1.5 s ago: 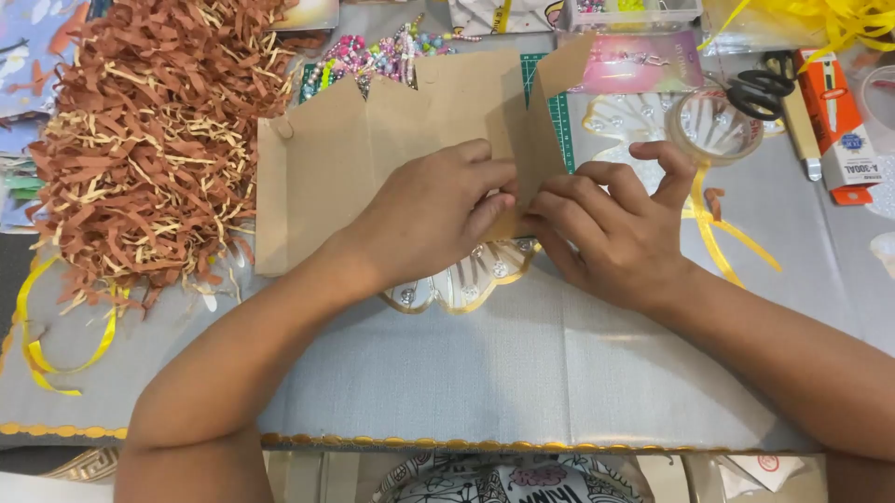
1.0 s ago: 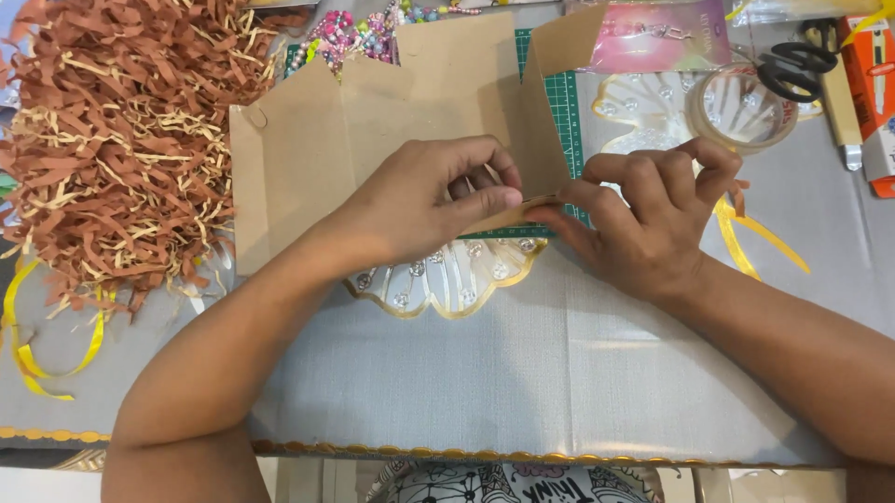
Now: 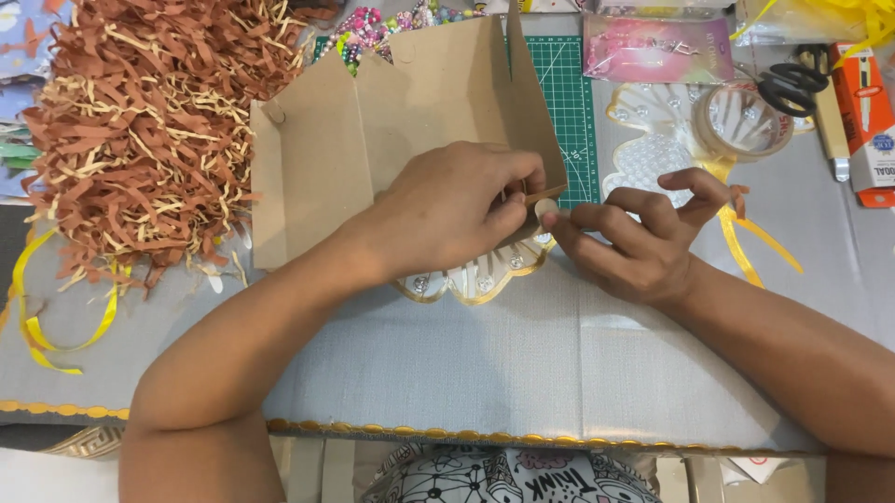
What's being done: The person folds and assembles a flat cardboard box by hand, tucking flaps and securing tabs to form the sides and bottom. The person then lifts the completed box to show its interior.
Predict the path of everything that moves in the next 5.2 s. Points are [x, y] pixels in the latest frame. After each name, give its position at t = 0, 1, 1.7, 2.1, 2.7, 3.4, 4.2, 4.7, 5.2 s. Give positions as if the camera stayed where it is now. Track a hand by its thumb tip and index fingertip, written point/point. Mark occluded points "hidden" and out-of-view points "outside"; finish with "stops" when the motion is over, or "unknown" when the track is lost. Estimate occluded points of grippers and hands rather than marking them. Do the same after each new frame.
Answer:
brown cardboard box: [410, 144] [405, 146] [411, 147] [425, 137] [424, 140] [469, 140] [488, 156] stops
left hand: [523, 202]/[522, 209] [502, 192]/[537, 195] [531, 207]/[531, 204] [488, 231]/[468, 163] [418, 210]/[421, 207] [489, 223]/[491, 233] [509, 238]/[515, 243] [504, 228]/[511, 232] [502, 225]/[505, 232]
right hand: [551, 198]/[574, 238] [547, 201]/[554, 221] [539, 197]/[571, 203] [591, 171]/[559, 191] [522, 202]/[554, 182] [523, 239]/[533, 245] [529, 243]/[555, 278] [528, 238]/[545, 271] [527, 241]/[532, 262]

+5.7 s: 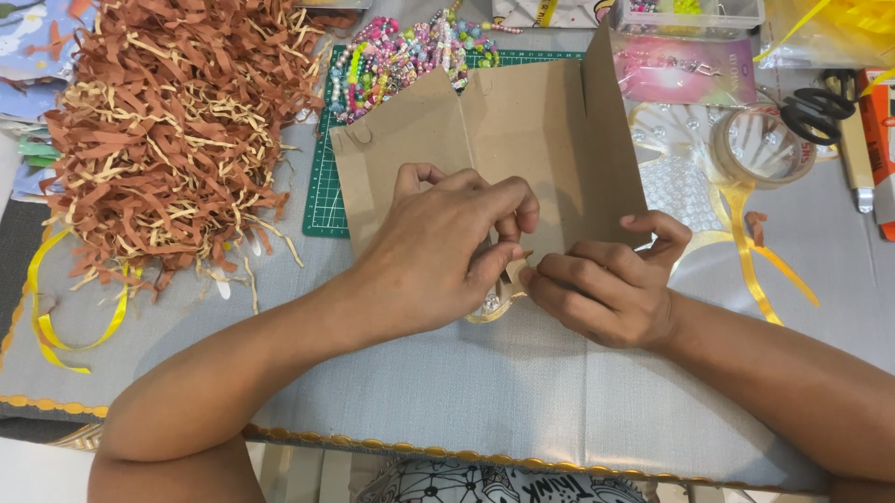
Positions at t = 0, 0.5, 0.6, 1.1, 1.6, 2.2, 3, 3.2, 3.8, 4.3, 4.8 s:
brown cardboard box: [496, 173] [497, 173] [499, 173] [502, 169] [502, 164] [501, 159] [471, 159] [460, 155] [446, 174] [468, 313] [498, 160]
left hand: [510, 249]/[526, 234] [517, 251]/[525, 261] [518, 249]/[528, 259] [514, 281]/[517, 245] [516, 265]/[501, 234] [505, 255]/[503, 261] [493, 245]/[495, 254] [467, 233]/[486, 245] [440, 268]/[432, 280] [270, 359]/[282, 409] [344, 70]/[388, 102]
right hand: [535, 263]/[541, 283] [533, 262]/[541, 289] [530, 259]/[541, 284] [535, 278]/[536, 258] [526, 250]/[549, 260] [556, 252]/[544, 270] [531, 241]/[550, 242] [520, 239]/[552, 211] [654, 209]/[633, 147] [606, 155]/[552, 182] [645, 143]/[657, 86]

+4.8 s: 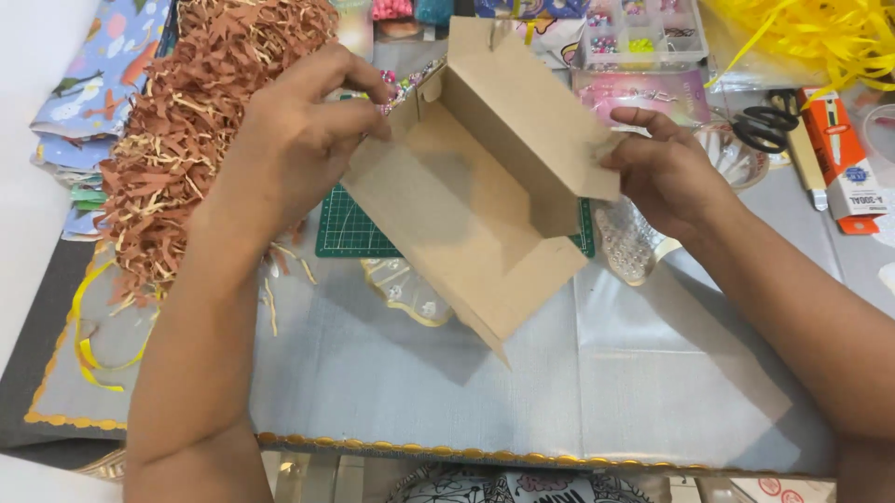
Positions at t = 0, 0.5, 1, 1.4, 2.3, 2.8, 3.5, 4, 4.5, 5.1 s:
brown cardboard box: [482, 182] [493, 191] [479, 179] [469, 181] [471, 186] [458, 194] [458, 181] [452, 176] [450, 172] [452, 168]
left hand: [349, 113]/[385, 136] [469, 382]/[497, 293] [448, 296]/[427, 274] [432, 280]/[421, 279] [453, 249]/[445, 254] [450, 238]/[443, 236] [460, 215]/[454, 217] [475, 207]/[465, 219] [478, 216]/[463, 225] [471, 212]/[466, 215]
right hand: [612, 162]/[618, 113] [622, 151]/[623, 122] [542, 236]/[543, 234] [511, 299]/[495, 252] [515, 266]/[487, 235] [496, 195]/[515, 201] [484, 194]/[501, 196] [490, 254]/[518, 219] [484, 299]/[498, 271] [498, 239]/[500, 248]

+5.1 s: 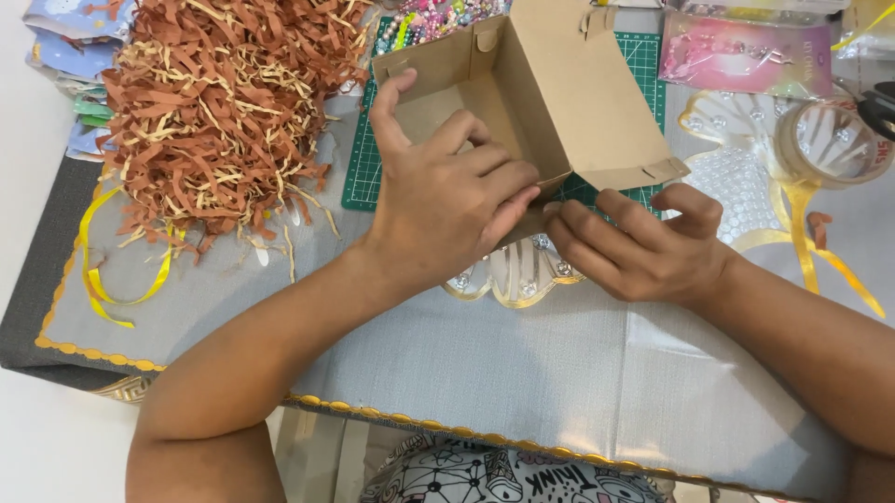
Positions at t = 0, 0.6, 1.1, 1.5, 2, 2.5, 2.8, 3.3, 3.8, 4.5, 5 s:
brown cardboard box: [520, 119] [517, 116] [513, 144] [513, 144] [516, 145] [519, 144] [521, 142] [532, 129] [533, 107] [543, 102] [548, 103]
left hand: [535, 175]/[529, 178] [529, 175]/[544, 167] [524, 222]/[539, 219] [520, 225]/[537, 221] [521, 229]/[541, 223] [533, 253]/[536, 229] [526, 238]/[527, 232] [534, 241]/[521, 200] [488, 233]/[472, 233] [499, 231]/[488, 222] [501, 215]/[503, 209]
right hand: [563, 212]/[563, 222] [554, 222]/[550, 223] [560, 252]/[559, 247] [548, 263]/[544, 246] [558, 270]/[552, 236] [534, 242]/[542, 240] [535, 232]/[540, 223] [566, 195]/[555, 202] [642, 144]/[589, 161] [599, 141]/[586, 155] [528, 210]/[543, 205]

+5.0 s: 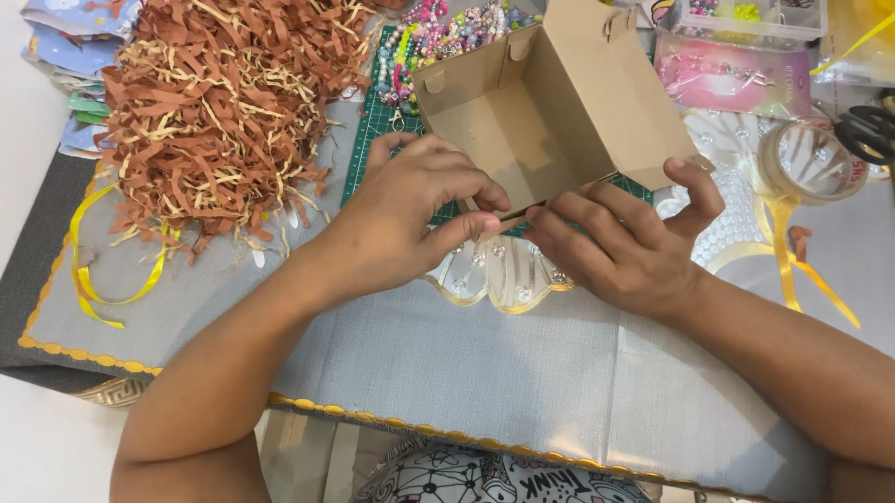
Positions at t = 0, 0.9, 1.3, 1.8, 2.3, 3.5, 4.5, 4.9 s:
brown cardboard box: [548, 116] [551, 128] [557, 128] [566, 129] [561, 122] [561, 132] [577, 180] [575, 140]
left hand: [501, 223]/[502, 217] [518, 231]/[502, 237] [523, 227]/[508, 242] [525, 229]/[517, 238] [544, 268]/[515, 248] [536, 251]/[515, 263] [453, 74]/[476, 85] [496, 60]/[508, 54]
right hand: [526, 218]/[540, 214] [536, 234]/[557, 264] [540, 239]/[560, 267] [537, 246]/[527, 231] [541, 240]/[549, 233] [557, 220]/[549, 237] [714, 159]/[724, 208] [711, 56]/[648, 80]

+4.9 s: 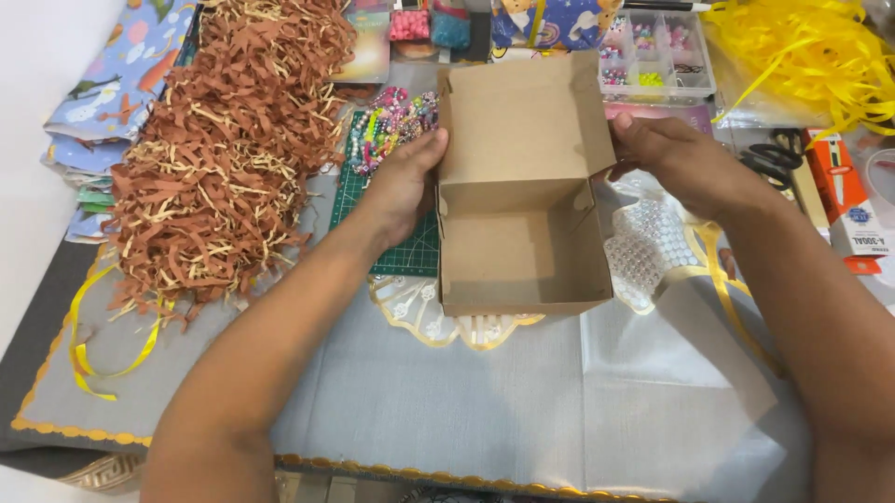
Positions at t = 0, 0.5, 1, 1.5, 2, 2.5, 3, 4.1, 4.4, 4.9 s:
brown cardboard box: [523, 193] [532, 184] [527, 202] [539, 175] [520, 188] [522, 184] [527, 169] [549, 222] [541, 230] [530, 234]
left hand: [447, 134]/[460, 128] [450, 150]/[457, 183] [428, 125]/[444, 153] [468, 156]/[479, 175] [433, 111]/[424, 154] [423, 99]/[447, 105] [475, 162]/[481, 172] [486, 169]/[428, 197] [465, 147]/[480, 133] [440, 118]/[394, 176]
right hand: [616, 120]/[575, 140] [577, 146]/[572, 162] [568, 168]/[555, 168] [593, 161]/[580, 168] [573, 175]/[583, 197] [574, 175]/[571, 195] [575, 145]/[570, 132] [656, 100]/[653, 115] [648, 118]/[645, 135] [651, 135]/[646, 153]

